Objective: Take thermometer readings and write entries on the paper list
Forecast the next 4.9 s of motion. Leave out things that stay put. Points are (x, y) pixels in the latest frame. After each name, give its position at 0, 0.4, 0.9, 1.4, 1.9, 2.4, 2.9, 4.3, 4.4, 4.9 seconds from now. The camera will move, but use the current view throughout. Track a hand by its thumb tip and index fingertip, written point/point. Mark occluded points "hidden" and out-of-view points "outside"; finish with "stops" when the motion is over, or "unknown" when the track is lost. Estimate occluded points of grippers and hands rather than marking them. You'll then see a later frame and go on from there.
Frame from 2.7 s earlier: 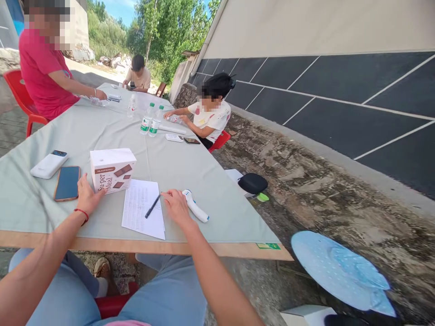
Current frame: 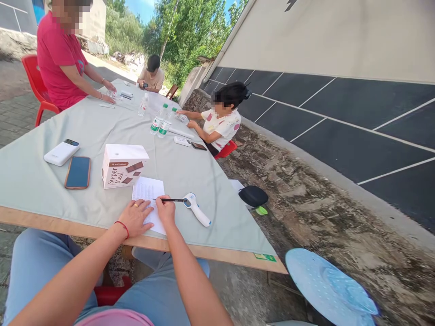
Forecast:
white Super Meal snack box: (124, 167) (124, 167) (124, 167) (124, 167) (123, 165) (130, 175) (134, 182) stops
white infrared thermometer: (196, 209) (196, 209) (196, 209) (196, 209) (196, 209) (196, 209) (192, 205) (139, 216) stops
black pen: (171, 200) (170, 199) (171, 200) (171, 199) (176, 199) (169, 204) (161, 208) stops
left hand: (153, 224)/(153, 210) (153, 224)/(154, 211) (153, 224)/(153, 210) (152, 224)/(153, 210) (116, 180)/(94, 164) (119, 184)/(115, 179) (122, 188)/(120, 180) (127, 195)/(123, 184) stops

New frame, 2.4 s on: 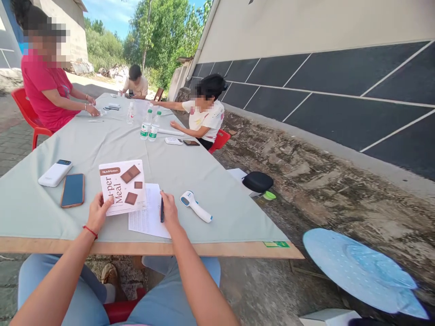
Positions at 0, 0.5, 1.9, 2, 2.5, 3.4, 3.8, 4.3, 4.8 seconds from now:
white Super Meal snack box: (123, 187) (130, 193) (130, 193) (130, 193) (130, 193) (130, 193) (129, 193) (116, 183) (105, 179)
white infrared thermometer: (195, 206) (190, 205) (131, 227) (131, 227) (131, 226) (174, 220) (196, 208) (198, 215) (198, 215)
black pen: (165, 208) (159, 214) (159, 214) (159, 214) (159, 214) (159, 214) (159, 214) (159, 214) (170, 192)
left hand: (113, 198)/(110, 193) (117, 201)/(115, 193) (122, 207)/(118, 197) (122, 207)/(118, 196) (124, 209)/(118, 194) (123, 206)/(116, 194) (122, 206)/(115, 194) (114, 202)/(99, 190) (116, 208)/(114, 197)

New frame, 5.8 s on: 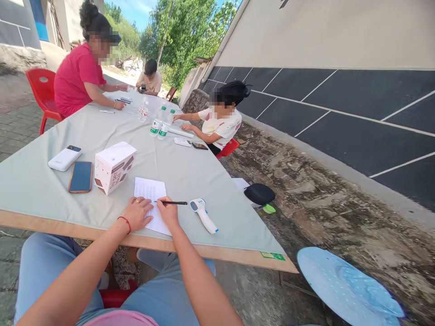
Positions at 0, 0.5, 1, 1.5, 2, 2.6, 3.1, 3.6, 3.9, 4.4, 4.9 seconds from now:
white Super Meal snack box: (114, 168) (114, 168) (114, 168) (114, 168) (114, 168) (114, 168) (123, 176) (130, 184) (131, 184) (131, 174) (131, 174)
white infrared thermometer: (203, 216) (203, 216) (203, 216) (203, 216) (203, 216) (203, 216) (198, 207) (198, 203) (144, 215) (142, 207) (140, 208)
right hand: (158, 201)/(158, 203) (159, 202)/(158, 203) (159, 202)/(158, 203) (160, 202)/(159, 204) (160, 202)/(159, 204) (167, 200)/(164, 196) (189, 207)/(194, 199) (188, 207)/(186, 207) (138, 215)/(139, 223) (130, 208)/(130, 214) (130, 208)/(130, 213)

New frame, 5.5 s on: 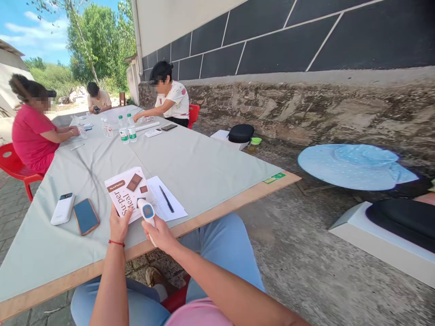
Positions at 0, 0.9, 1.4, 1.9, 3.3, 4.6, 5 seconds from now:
white Super Meal snack box: (127, 193) (112, 190) stops
white infrared thermometer: (148, 216) (167, 197) (191, 181) (196, 183) stops
black pen: (167, 199) (167, 199) (167, 199) (160, 201) (175, 188) stops
left hand: (131, 206)/(123, 200) (119, 208)/(103, 201) (120, 208)/(104, 201) (120, 210)/(100, 202) (164, 212)/(163, 204) stops
right hand: (142, 222)/(146, 226) (163, 205)/(161, 198) (188, 186)/(189, 182) (168, 193)/(168, 196) (162, 197)/(162, 197) stops

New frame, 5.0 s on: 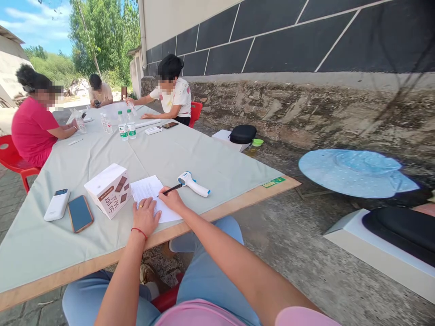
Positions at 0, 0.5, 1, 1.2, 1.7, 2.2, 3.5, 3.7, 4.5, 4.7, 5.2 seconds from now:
white Super Meal snack box: (108, 190) (108, 190) (107, 192) (115, 195) (127, 195) stops
white infrared thermometer: (193, 185) (193, 185) (193, 185) (193, 185) (188, 183) (151, 215) (146, 217) stops
black pen: (171, 189) (169, 197) (159, 205) (155, 206) stops
left hand: (159, 212)/(158, 203) (143, 213)/(143, 210) (112, 204)/(99, 201) (116, 207)/(109, 202) (124, 206)/(118, 196) (123, 206)/(119, 197) stops
right hand: (160, 195)/(159, 196) (165, 191)/(159, 186) (153, 195)/(149, 196) (155, 195)/(148, 195) (188, 189)/(192, 186) (149, 218)/(152, 225) (141, 221)/(144, 226) stops

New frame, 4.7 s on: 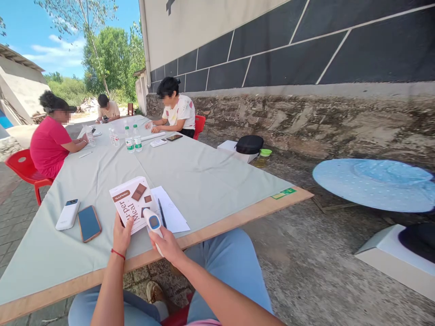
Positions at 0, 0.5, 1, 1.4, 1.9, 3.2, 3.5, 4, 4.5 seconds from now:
white infrared thermometer: (154, 226) (154, 226) (154, 226) (154, 227) (154, 227) (156, 227) (156, 228) (156, 228) (169, 220)
right hand: (149, 232)/(153, 237) (149, 232)/(153, 237) (148, 232)/(152, 237) (148, 233)/(152, 238) (149, 233)/(152, 237) (151, 233)/(154, 238) (151, 233)/(154, 238) (151, 233)/(154, 237) (165, 227)/(167, 233)

